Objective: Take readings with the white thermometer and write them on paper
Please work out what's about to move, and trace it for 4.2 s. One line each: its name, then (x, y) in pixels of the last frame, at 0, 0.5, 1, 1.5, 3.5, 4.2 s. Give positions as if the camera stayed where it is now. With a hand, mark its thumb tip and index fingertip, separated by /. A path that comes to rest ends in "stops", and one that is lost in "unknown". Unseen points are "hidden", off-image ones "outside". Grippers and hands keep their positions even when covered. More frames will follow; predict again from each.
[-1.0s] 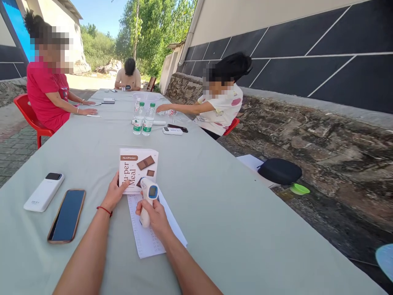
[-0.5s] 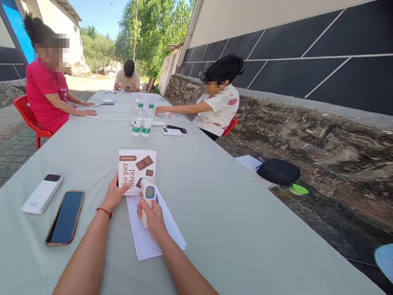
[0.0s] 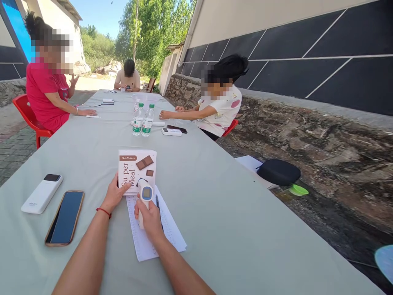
white Super Meal box: (137, 172) (137, 171) (137, 172) (138, 171) (124, 163) (126, 165)
white and blue infrared thermometer: (144, 202) (145, 201) (144, 201) (144, 201) (153, 201) (166, 189)
left hand: (131, 182)/(127, 172) (132, 182)/(128, 173) (132, 182)/(128, 173) (133, 182)/(128, 174) (115, 176)/(110, 169) (129, 195)/(125, 188)
right hand: (137, 199)/(136, 203) (137, 198)/(136, 202) (137, 199)/(136, 204) (136, 200)/(136, 203) (142, 205)/(143, 205) (162, 197)/(163, 193)

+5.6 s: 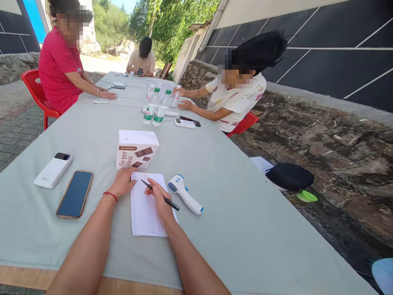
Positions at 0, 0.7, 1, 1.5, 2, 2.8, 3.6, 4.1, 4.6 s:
left hand: (134, 181)/(139, 171) (132, 189)/(137, 181) stops
right hand: (153, 185)/(147, 182) (145, 188)/(145, 189) stops

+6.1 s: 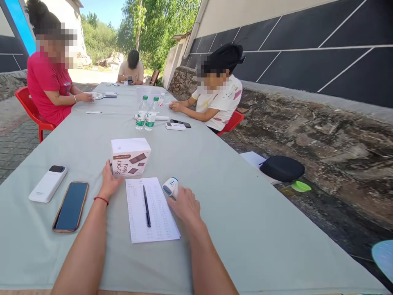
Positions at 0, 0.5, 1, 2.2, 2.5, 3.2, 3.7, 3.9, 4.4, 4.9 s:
white Super Meal box: (130, 157) (133, 159) (139, 166) (139, 166) (138, 166) (138, 165) (140, 164) (140, 164) (131, 161) (124, 159)
white and blue infrared thermometer: (174, 191) (168, 180) (150, 196) (148, 196) (148, 196) (148, 194) (161, 201) (168, 204) (178, 192) (184, 202)
left hand: (123, 177)/(112, 160) (126, 176)/(117, 162) (127, 172)/(123, 167) (133, 175)/(126, 165) stops
right hand: (174, 200)/(177, 194) (162, 187)/(167, 181) (143, 196)/(141, 198) (142, 194)/(140, 198) (141, 194)/(139, 195) (140, 197)/(141, 200) (144, 211)/(145, 213) (149, 218)/(152, 220) (177, 202)/(176, 193) (183, 207)/(182, 201)

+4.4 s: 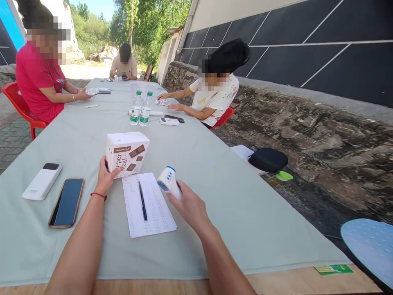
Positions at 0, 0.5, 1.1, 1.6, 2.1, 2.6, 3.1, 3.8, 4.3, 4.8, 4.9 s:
white Super Meal box: (125, 156) (118, 154) (114, 164) stops
white and blue infrared thermometer: (171, 184) (177, 194) (183, 206) stops
black pen: (142, 201) (142, 201) (142, 198) (141, 240) (156, 211) (152, 205) (149, 207) stops
white printed paper sheet: (147, 204) (147, 204) (140, 210) (141, 233) (143, 224) stops
right hand: (170, 194)/(170, 185) (177, 198)/(176, 193) (147, 207)/(147, 201) (146, 239)/(144, 240) (140, 201)/(138, 201) (138, 203)/(138, 203) stops

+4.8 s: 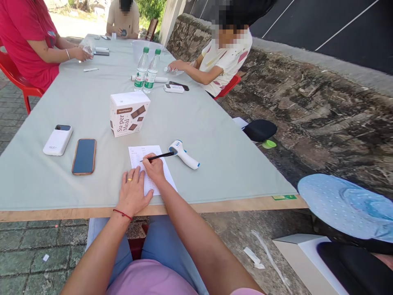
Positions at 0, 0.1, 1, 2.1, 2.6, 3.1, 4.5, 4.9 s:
white Super Meal box: (130, 113) (130, 113) (130, 113) hidden (124, 114) (125, 143) stops
white and blue infrared thermometer: (184, 155) (184, 155) (184, 155) (174, 152) (176, 151) (142, 160) (140, 156) (139, 157)
right hand: (146, 160)/(144, 161) (145, 160)/(143, 161) (146, 160)/(144, 161) (171, 157)/(174, 153) (169, 156)/(165, 153) (132, 161)/(133, 168) (130, 154)/(131, 163) (130, 155)/(132, 164)

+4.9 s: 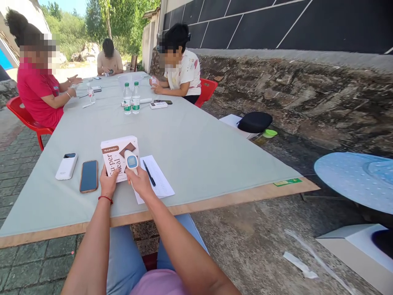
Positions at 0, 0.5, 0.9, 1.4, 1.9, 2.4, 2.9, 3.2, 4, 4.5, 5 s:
white Super Meal box: (120, 158) (120, 159) (119, 156) (117, 152) (124, 150) (129, 148) stops
white and blue infrared thermometer: (133, 170) (137, 180) (150, 186) (173, 164) (180, 171) stops
right hand: (127, 170)/(129, 176) (128, 191)/(126, 189) (137, 201)/(135, 198) (174, 169)/(175, 166) (150, 175)/(148, 169) (147, 168)/(146, 164) (143, 175)/(143, 173) (143, 173)/(143, 174) stops

